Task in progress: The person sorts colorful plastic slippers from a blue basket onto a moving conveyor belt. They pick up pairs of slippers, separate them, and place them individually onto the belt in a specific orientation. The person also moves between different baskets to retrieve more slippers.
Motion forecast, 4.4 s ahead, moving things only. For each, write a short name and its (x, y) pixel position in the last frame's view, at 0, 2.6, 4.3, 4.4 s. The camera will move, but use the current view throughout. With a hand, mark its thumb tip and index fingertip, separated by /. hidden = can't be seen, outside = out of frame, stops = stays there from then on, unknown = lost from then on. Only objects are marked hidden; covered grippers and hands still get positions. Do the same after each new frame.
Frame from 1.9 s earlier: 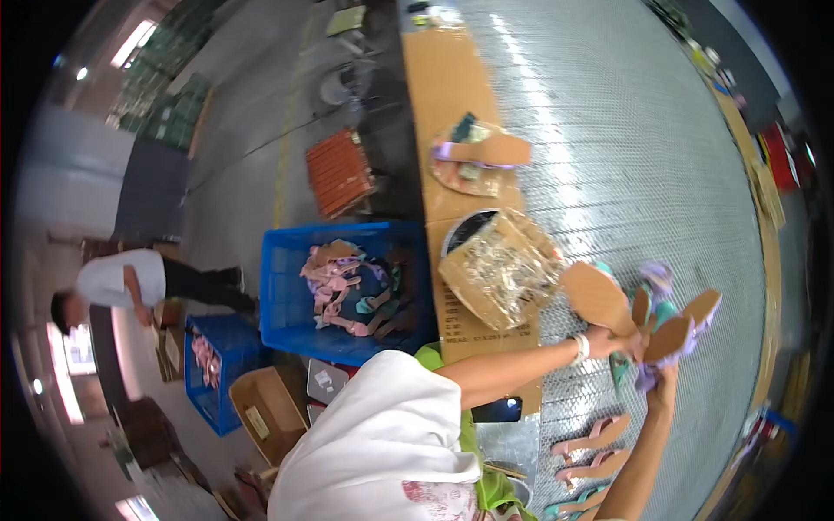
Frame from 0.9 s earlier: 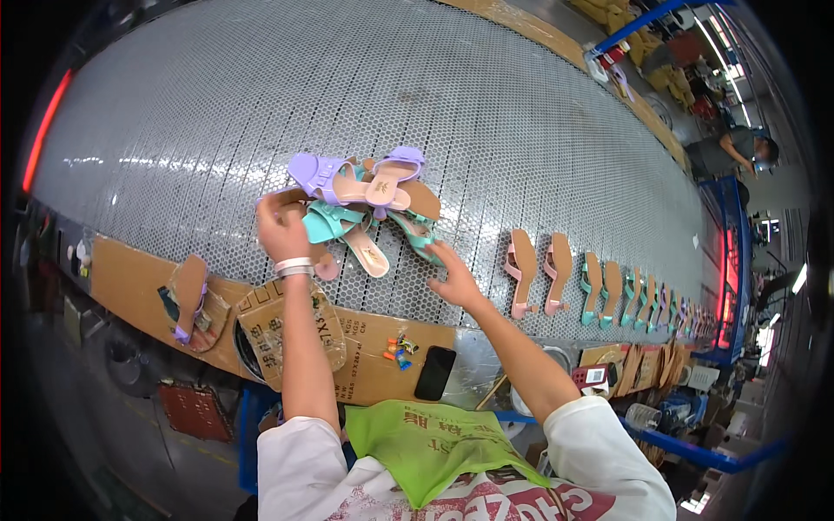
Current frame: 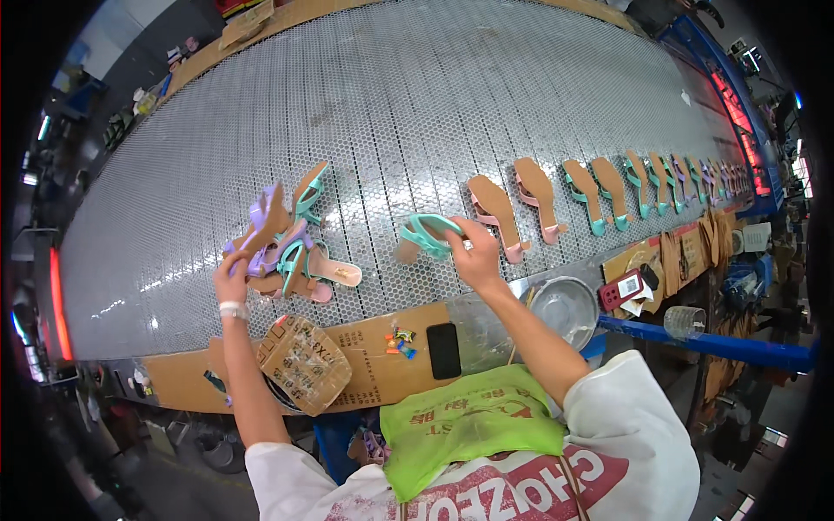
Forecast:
teal heeled sandal: (433, 234) (469, 218) stops
pink heeled sandal: hidden (269, 283) (247, 284) (247, 284)
teal heeled sandal: hidden (316, 191) (290, 203) (290, 203)
left hand: (244, 261)/(246, 254) (316, 254)/(296, 229) (315, 279)/(302, 266) (318, 287)/(305, 276)
right hand: (449, 232)/(450, 223) outside (387, 309)/(385, 296) (387, 307)/(385, 297)

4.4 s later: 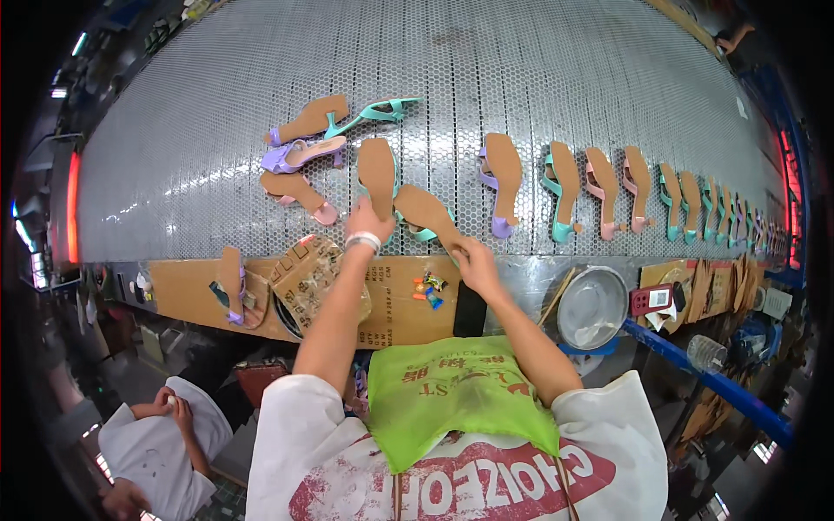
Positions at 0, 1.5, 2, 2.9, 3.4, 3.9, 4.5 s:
teal heeled sandal: (427, 219) (437, 190) (447, 192) stops
purple heeled sandal: (304, 155) (304, 155) (304, 155) (299, 196) (326, 180) (343, 182) (318, 192)
pink heeled sandal: (300, 195) (290, 190) (272, 188) (279, 190) stops
teal heeled sandal: (371, 115) (371, 115) (368, 122) (392, 91) (501, 267) (513, 295) (497, 296)
left hand: (384, 215)/(370, 199) (338, 204)/(326, 195) (279, 224)/(276, 208) (307, 188)/(308, 180) (360, 196)/(342, 172) (356, 221)/(354, 207) (338, 225)/(336, 219)
right hand: (457, 255)/(457, 242) (414, 174)/(418, 155) (385, 120)/(403, 99) (443, 83)/(442, 77) (555, 270)/(555, 260) (565, 300)/(568, 287) (547, 299)/(551, 285)

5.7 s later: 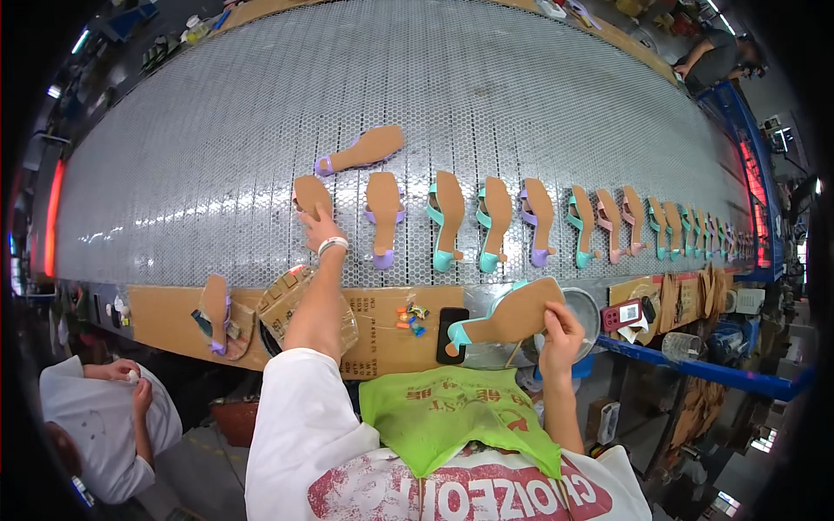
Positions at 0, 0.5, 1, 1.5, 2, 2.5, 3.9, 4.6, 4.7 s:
pink heeled sandal: (314, 208) (321, 213) (325, 212) (333, 216) (335, 226) (335, 226) (336, 217) stops
teal heeled sandal: (508, 317) (495, 302) (496, 302) (495, 298) (464, 314) (276, 214) (289, 227) stops
purple heeled sandal: (361, 150) (361, 150) (361, 150) (361, 150) (361, 150) (361, 150) (361, 150) (274, 156) (250, 178)
left hand: (330, 224)/(316, 204) (332, 242)/(320, 214) (340, 223)/(316, 216) (338, 231)/(314, 217) (435, 356)/(460, 332) (296, 231)/(293, 224) (310, 197)/(296, 178) (252, 186)/(247, 179) (233, 214)/(229, 209)
right hand: (549, 313)/(548, 303) (535, 298)/(534, 289) (536, 300)/(536, 291) (535, 298)/(535, 288) (502, 296)/(499, 286) (466, 293)/(460, 281) (349, 256)/(350, 259) (343, 259)/(345, 260) (340, 260)/(342, 260)

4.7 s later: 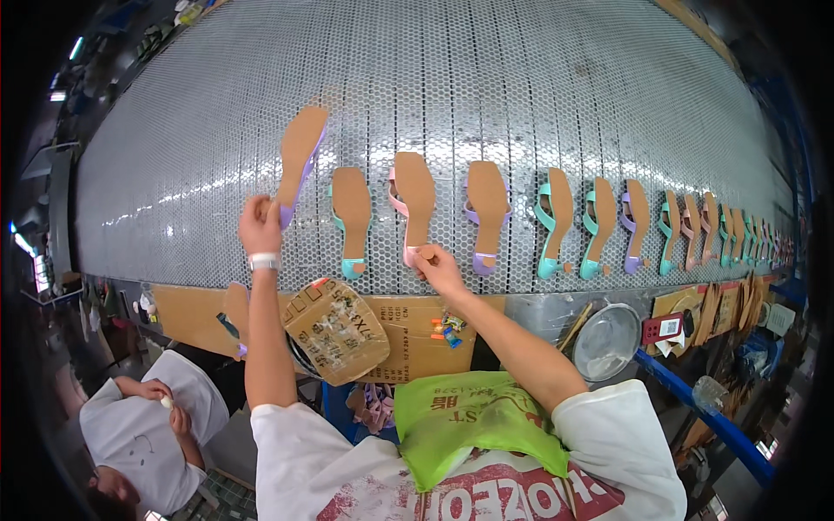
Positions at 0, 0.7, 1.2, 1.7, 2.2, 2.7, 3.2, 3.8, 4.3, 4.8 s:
purple heeled sandal: (300, 159) (294, 211) (292, 218) stops
left hand: (277, 203)/(271, 198) (299, 255)/(293, 251) (321, 279)/(315, 271) (402, 438)/(400, 434) (488, 479)/(484, 476) (526, 476)/(524, 474) (453, 474)/(451, 472) (354, 451)/(349, 458) (361, 445)/(354, 446) (389, 448)/(383, 446)
right hand: (415, 257)/(416, 257) (426, 257)/(428, 254) (451, 284)/(453, 276) (472, 349)/(468, 346) (451, 390)/(448, 390) (396, 413)/(386, 414) (390, 374)/(385, 373) (377, 377)/(377, 378) stops

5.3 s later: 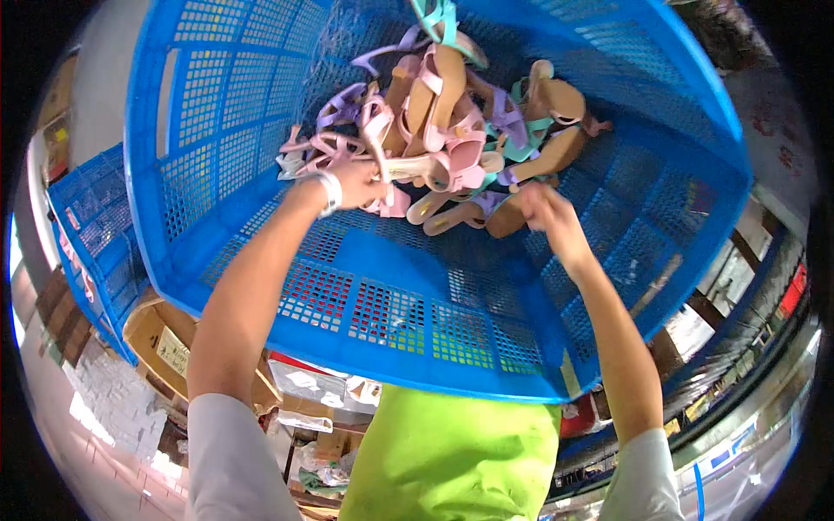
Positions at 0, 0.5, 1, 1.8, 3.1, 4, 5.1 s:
bunch of mostly pink sandals: (407, 128) (407, 142) (396, 150) (413, 167) outside hidden hidden
left hand: (384, 185)/(381, 173) (355, 98)/(341, 91) (362, 109)/(355, 110) (366, 144)/(376, 146) outside unknown
right hand: (541, 203)/(530, 203) (461, 144)/(457, 147) (438, 174)/(433, 173) (463, 187)/(452, 186) unknown

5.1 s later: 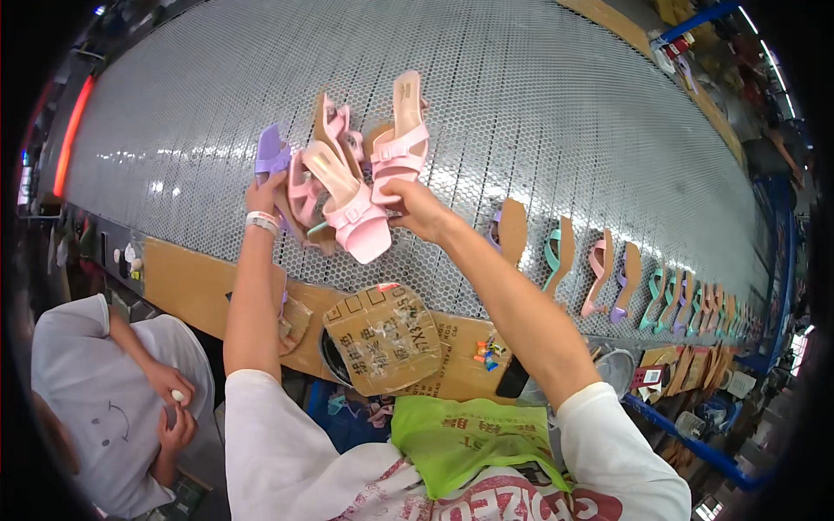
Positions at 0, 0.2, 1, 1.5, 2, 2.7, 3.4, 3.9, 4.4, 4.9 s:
bunch of mostly pink sandals: (345, 176) (348, 189) (348, 189) (348, 189) (348, 189) (348, 189) (351, 186) (296, 172) stops
purple heeled sandal: (271, 154) (250, 157) (457, 203) (469, 226) stops
pink heeled sandal with bow: (401, 137) (403, 161) (582, 326) (584, 348) (561, 345) (533, 336) (488, 316) (490, 293) (424, 286) (400, 233)
taped cardboard cover: (383, 337) (383, 337) (383, 337) (383, 337) (366, 342) (367, 365) (356, 359) stops
left hand: (283, 171)/(284, 165) (264, 169)/(252, 162) (461, 228)/(444, 192) (458, 280)/(448, 260) (364, 281)/(345, 280) (383, 315)/(364, 306) (415, 256)/(426, 220) (333, 233)/(324, 201) (388, 287)/(393, 256) (401, 268)/(401, 264)
right hand: (384, 186)/(378, 187) (422, 208)/(413, 200) (560, 380)/(560, 357) (566, 395)/(570, 370) (548, 400)/(543, 377) (524, 395)/(517, 371) (491, 385)/(484, 362) (494, 354)/(485, 339) (485, 300)/(466, 270) (546, 327)/(545, 323)

